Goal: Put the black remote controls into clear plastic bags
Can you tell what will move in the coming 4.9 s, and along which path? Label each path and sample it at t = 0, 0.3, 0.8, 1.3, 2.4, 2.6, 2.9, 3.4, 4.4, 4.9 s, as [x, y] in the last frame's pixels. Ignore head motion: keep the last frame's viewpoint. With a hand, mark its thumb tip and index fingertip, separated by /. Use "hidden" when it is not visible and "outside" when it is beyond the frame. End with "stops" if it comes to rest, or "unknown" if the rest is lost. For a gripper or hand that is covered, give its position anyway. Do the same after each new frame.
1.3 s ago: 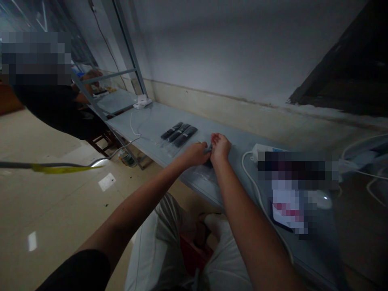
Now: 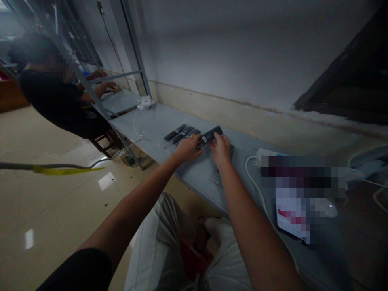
black remote control: [207, 137] [204, 136] [203, 133] [199, 128] [194, 132] [195, 132] [196, 136] [182, 132] [196, 137] [196, 137]
clear plastic bag: [207, 137] [204, 136] [204, 132] [204, 122] [207, 121] [209, 121] [215, 131] [222, 133] [227, 135] [228, 136]
left hand: [201, 150]/[201, 136] [196, 149]/[196, 132] [192, 146]/[188, 140] [189, 143]/[184, 137] [186, 141]/[183, 135] [187, 141]/[183, 135] [185, 141]/[184, 135] [174, 139]/[174, 135] [184, 142]/[182, 133] [182, 135]/[180, 134]
right hand: [217, 134]/[219, 134] [217, 130]/[218, 128] [222, 120]/[218, 121] [221, 105]/[217, 106] [221, 104]/[219, 101] [211, 119]/[213, 119] [215, 129]/[210, 128] [227, 132]/[221, 129] [209, 135]/[212, 132] [209, 135]/[212, 134]

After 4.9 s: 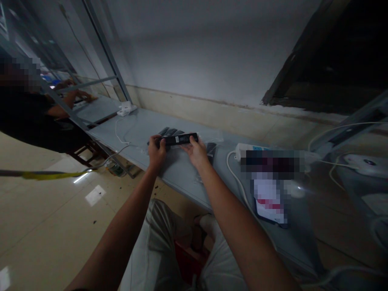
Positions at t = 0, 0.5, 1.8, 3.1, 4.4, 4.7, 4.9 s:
black battery cover: [165, 141] [166, 142] [156, 134] [170, 139] stops
left hand: [164, 139]/[161, 138] [162, 139]/[161, 137] [151, 136]/[159, 144] [174, 143]/[170, 132] [166, 140]/[166, 144] stops

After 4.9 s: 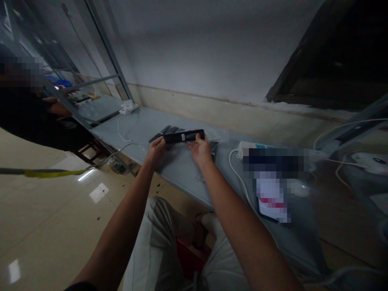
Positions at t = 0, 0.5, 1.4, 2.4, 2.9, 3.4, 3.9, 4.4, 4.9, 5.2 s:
black remote control: [184, 137] [178, 134] [162, 132] [182, 133] [186, 133] [190, 133] [194, 131] [185, 132] [173, 128] [168, 130]
clear plastic bag: [213, 136] [210, 136] [206, 136] [204, 132] [198, 131] [193, 132] [193, 132] [184, 133] [173, 128] [168, 130]
black battery cover: [170, 138] [165, 134] [149, 132] [171, 135] hidden hidden hidden hidden hidden hidden
left hand: [166, 138]/[169, 141] [162, 132]/[164, 133] [145, 127]/[147, 131] [167, 132]/[163, 137] [173, 136]/[168, 140] [173, 138]/[173, 142] [175, 148]/[177, 143] [174, 134]/[169, 131] [174, 134]/[170, 133] [168, 134]/[164, 132]
right hand: [196, 134]/[198, 131] [202, 132]/[198, 128] [205, 133]/[200, 129] [192, 134]/[195, 133] [187, 135]/[190, 133] [181, 137]/[183, 136] [179, 141]/[180, 139] [176, 145]/[176, 140] [172, 145]/[171, 144] [173, 147]/[171, 145]

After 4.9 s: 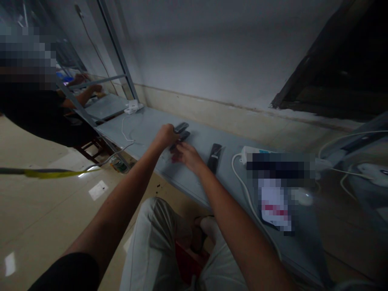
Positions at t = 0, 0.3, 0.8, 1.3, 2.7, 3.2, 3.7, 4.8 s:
black remote control: [178, 129] [173, 132] stops
clear plastic bag: [178, 129] [173, 132] [169, 134] stops
black remote control: [214, 158] [214, 158] [214, 158] [214, 158] hidden [200, 103] [194, 138] [191, 131]
clear plastic bag: [213, 160] [213, 160] [213, 160] [213, 160] hidden [197, 113] [194, 138] [200, 122]
left hand: [178, 135]/[174, 134] [172, 135]/[168, 133] [184, 120]/[186, 118] [201, 132]/[203, 135] unknown

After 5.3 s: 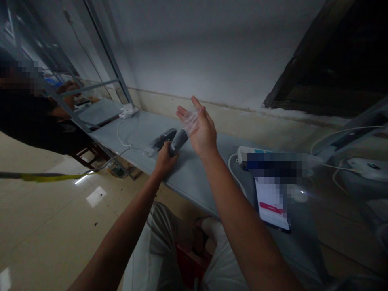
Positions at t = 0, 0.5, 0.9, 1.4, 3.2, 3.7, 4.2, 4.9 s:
black remote control: [178, 141] [181, 139] [170, 137] [177, 141] [182, 144] stops
clear plastic bag: [187, 127] [191, 129] [217, 127] [206, 136] [208, 145] stops
left hand: [177, 153]/[174, 145] [174, 152]/[168, 142] [169, 145]/[160, 143] [169, 150]/[166, 144] [168, 145]/[167, 144] stops
right hand: [205, 102]/[193, 97] [198, 121]/[194, 120] [223, 122]/[219, 117] [203, 133]/[202, 131] [188, 141]/[189, 138] stops

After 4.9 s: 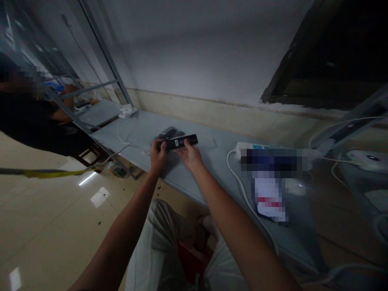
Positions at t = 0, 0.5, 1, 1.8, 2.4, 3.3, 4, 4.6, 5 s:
black battery cover: [166, 145] [165, 145] [165, 144] [155, 139] [160, 138] [165, 145] [170, 146] stops
left hand: [165, 143]/[164, 142] [163, 143]/[163, 142] [170, 144]/[166, 140] [148, 140]/[161, 146] [158, 140]/[159, 142] [169, 147]/[166, 141] [171, 147]/[171, 141] [165, 143]/[165, 152] [166, 143]/[165, 152]

